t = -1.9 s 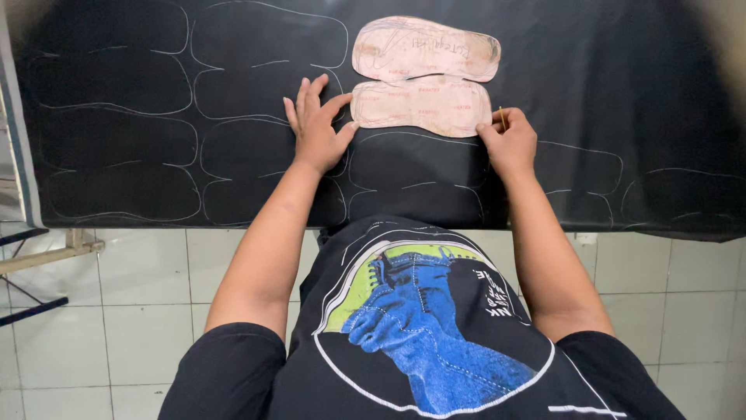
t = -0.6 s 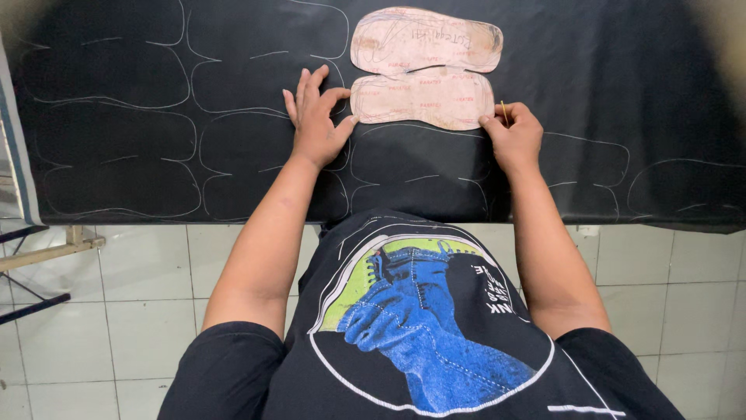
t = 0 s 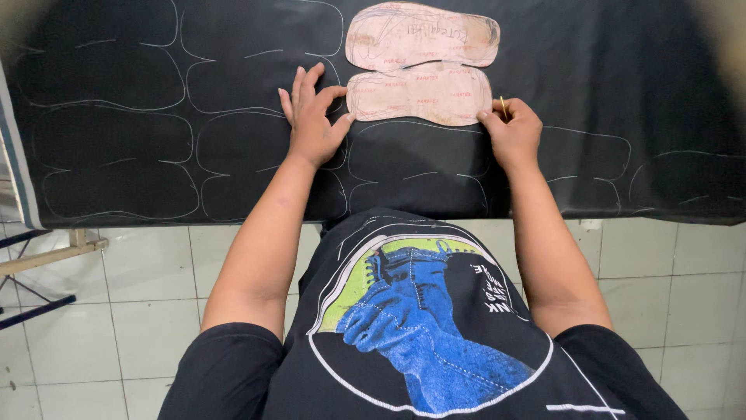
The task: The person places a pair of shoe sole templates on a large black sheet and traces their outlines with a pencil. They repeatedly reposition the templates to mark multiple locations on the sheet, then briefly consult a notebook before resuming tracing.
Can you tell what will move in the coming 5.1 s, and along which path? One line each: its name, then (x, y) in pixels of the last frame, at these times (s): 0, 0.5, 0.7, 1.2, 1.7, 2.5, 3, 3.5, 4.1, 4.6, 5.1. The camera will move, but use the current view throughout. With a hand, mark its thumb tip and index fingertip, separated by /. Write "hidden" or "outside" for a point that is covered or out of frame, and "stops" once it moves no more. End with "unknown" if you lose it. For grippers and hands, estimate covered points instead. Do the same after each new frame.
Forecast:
thin yellow pencil: (504, 108) (500, 109) (497, 98) (354, 103) (353, 67) outside (513, 14) (476, 60) (498, 116) (389, 119) (364, 118)
left hand: (353, 118)/(346, 96) (358, 119)/(361, 100) (407, 124)/(409, 113) (415, 131)/(422, 113) (417, 124)/(417, 109) (412, 129)/(424, 106) (408, 133)/(424, 106) (404, 135)/(421, 107) (408, 121)/(419, 112) (403, 66)/(408, 96) (399, 74)/(407, 95)
right hand: (482, 112)/(491, 108) (480, 114)/(493, 111) (477, 107)/(490, 99) (350, 99)/(352, 96) (352, 67)/(357, 66) outside (512, 8)/(514, 9) (478, 57)/(480, 56) (492, 118)/(494, 117) (392, 122)/(392, 116) (374, 121)/(373, 116)

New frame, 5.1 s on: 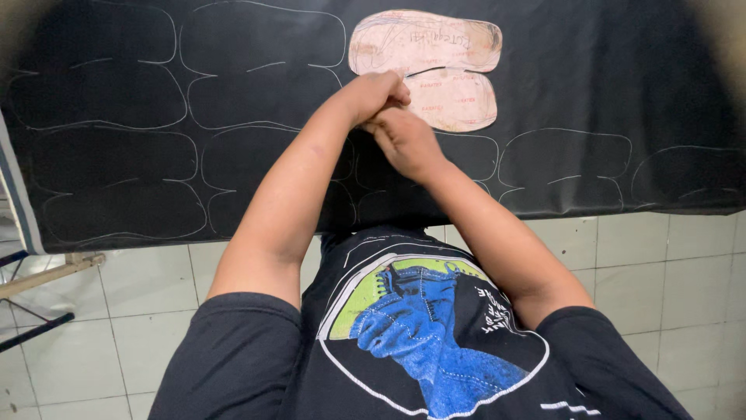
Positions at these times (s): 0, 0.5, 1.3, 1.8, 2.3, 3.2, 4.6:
pink joined pair of shoe sole templates: (424, 70) (424, 70) (419, 72) (517, 80) (557, 79) (559, 71) (557, 73)
thin yellow pencil: (368, 126) (425, 70) (502, 91) (569, 101) (631, 111) stops
left hand: (399, 79)/(407, 99) (399, 124)/(408, 109) (394, 129)/(403, 108) (391, 129)/(384, 90) (398, 124)/(390, 92) (491, 126)/(486, 99) (492, 127)/(486, 104)
right hand: (378, 128)/(377, 124) (432, 66)/(429, 68) (495, 93)/(492, 91) (572, 116)/(579, 110) (621, 124)/(634, 97) (613, 111)/(618, 103) (612, 114)/(618, 104)

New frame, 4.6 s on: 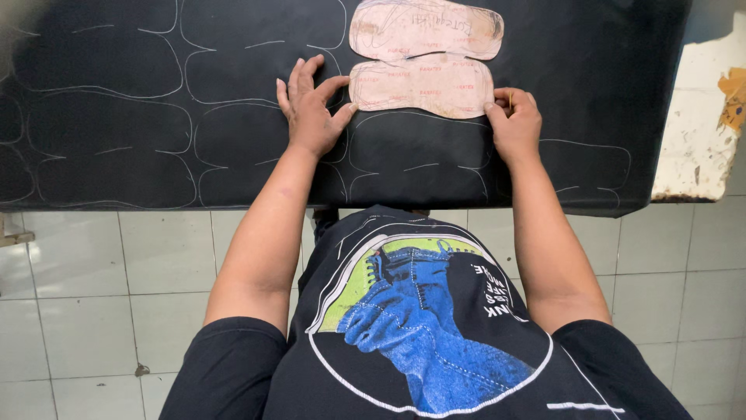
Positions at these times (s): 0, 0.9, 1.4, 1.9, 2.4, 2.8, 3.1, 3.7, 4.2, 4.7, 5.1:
thin yellow pencil: (511, 104) (505, 99) (380, 69) (349, 90) (382, 49) (366, 33) outside (522, 13) (481, 55) (504, 107) (424, 104)
left hand: (356, 109)/(348, 85) (366, 105)/(372, 95) (416, 113)/(410, 85) (423, 119)/(432, 94) (413, 118)/(409, 94) (414, 112)/(409, 89) (416, 106)/(411, 87) (407, 116)/(411, 92) (406, 116)/(411, 94) (409, 102)/(412, 100) (407, 68)/(405, 80)
right hand: (489, 104)/(497, 94) (486, 104)/(495, 95) (381, 65)/(382, 64) (347, 87)/(353, 82) (376, 47)/(382, 47) (364, 30)/(369, 30) outside (520, 10)/(522, 11) (487, 50)/(486, 51) (500, 107)/(502, 106) (425, 106)/(425, 101)

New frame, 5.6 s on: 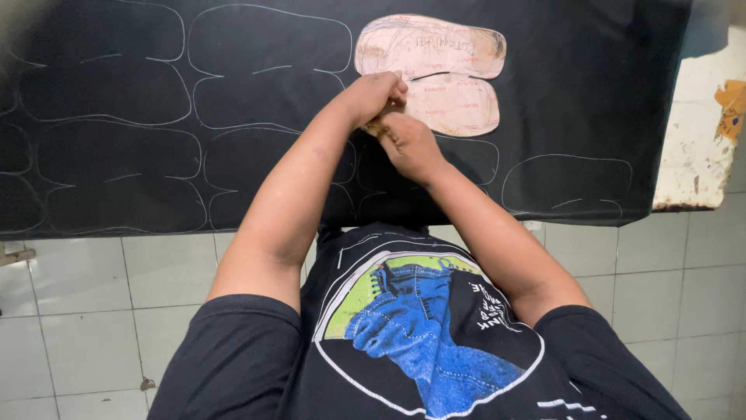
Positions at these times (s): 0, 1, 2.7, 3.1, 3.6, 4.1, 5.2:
pink joined pair of shoe sole templates: (429, 75) (429, 75) (420, 75) (559, 93) (553, 94) stops
thin yellow pencil: (373, 127) (464, 69) (489, 105) (575, 62) (687, 6) outside hidden
dark teal scrap of material: (706, 29) (706, 29) (706, 29) (706, 29) (718, 1) hidden hidden
left hand: (394, 77)/(405, 92) (394, 111)/(398, 105) outside (547, 133)/(534, 93) (510, 146)/(494, 103) (514, 148)/(502, 106) (473, 144)/(472, 116)
right hand: (381, 131)/(375, 126) (467, 63)/(466, 63) (477, 113)/(487, 106) (604, 115)/(617, 109) (663, 17)/outside outside (594, 155)/(606, 119)

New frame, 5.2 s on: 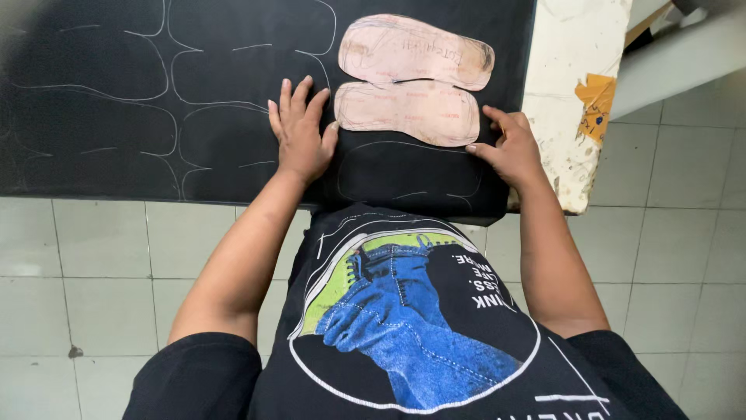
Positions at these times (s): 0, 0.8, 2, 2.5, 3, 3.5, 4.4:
left hand: (335, 128)/(329, 97) (347, 136)/(341, 112) (345, 136)/(330, 106) (344, 135)/(329, 110) (344, 136)/(340, 112) (346, 135)/(341, 111) (413, 153)/(414, 139)
right hand: (472, 150)/(486, 111) (476, 146)/(489, 109) (474, 149)/(487, 114) (474, 149)/(487, 115) (473, 149)/(486, 115) (474, 149)/(486, 114) (346, 115)/(350, 112)

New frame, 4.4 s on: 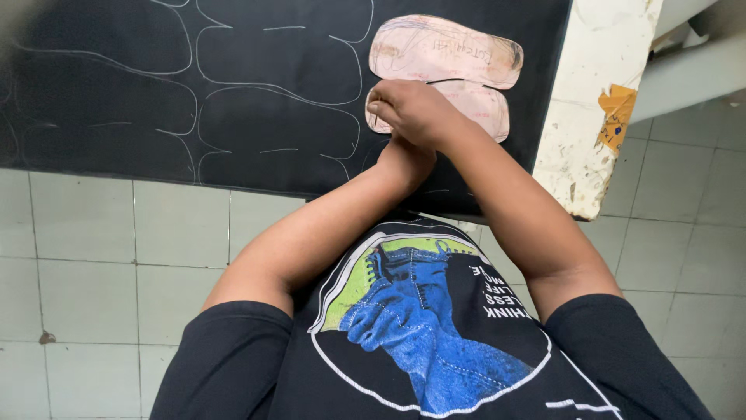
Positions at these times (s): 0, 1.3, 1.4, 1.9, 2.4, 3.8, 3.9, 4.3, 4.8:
thin yellow pencil: (377, 115) (378, 53) (377, 29) (491, 19) (527, 77) (405, 133) (389, 131) (467, 94) (456, 76)
left hand: (426, 150)/(427, 136) (431, 130)/(428, 108) (431, 130)/(429, 112) (424, 136)/(430, 115) (421, 139)/(431, 115) (434, 92)/(427, 100) (432, 90)/(427, 98) (417, 119)/(427, 108) (402, 123)/(427, 105)
right hand: (370, 106)/(374, 103) (376, 52)/(381, 50) (376, 32)/(380, 30) (491, 15)/(491, 15) (528, 76)/(529, 75) (407, 139)/(404, 133) (394, 137)/(390, 130) (460, 94)/(457, 94) (459, 74)/(456, 75)

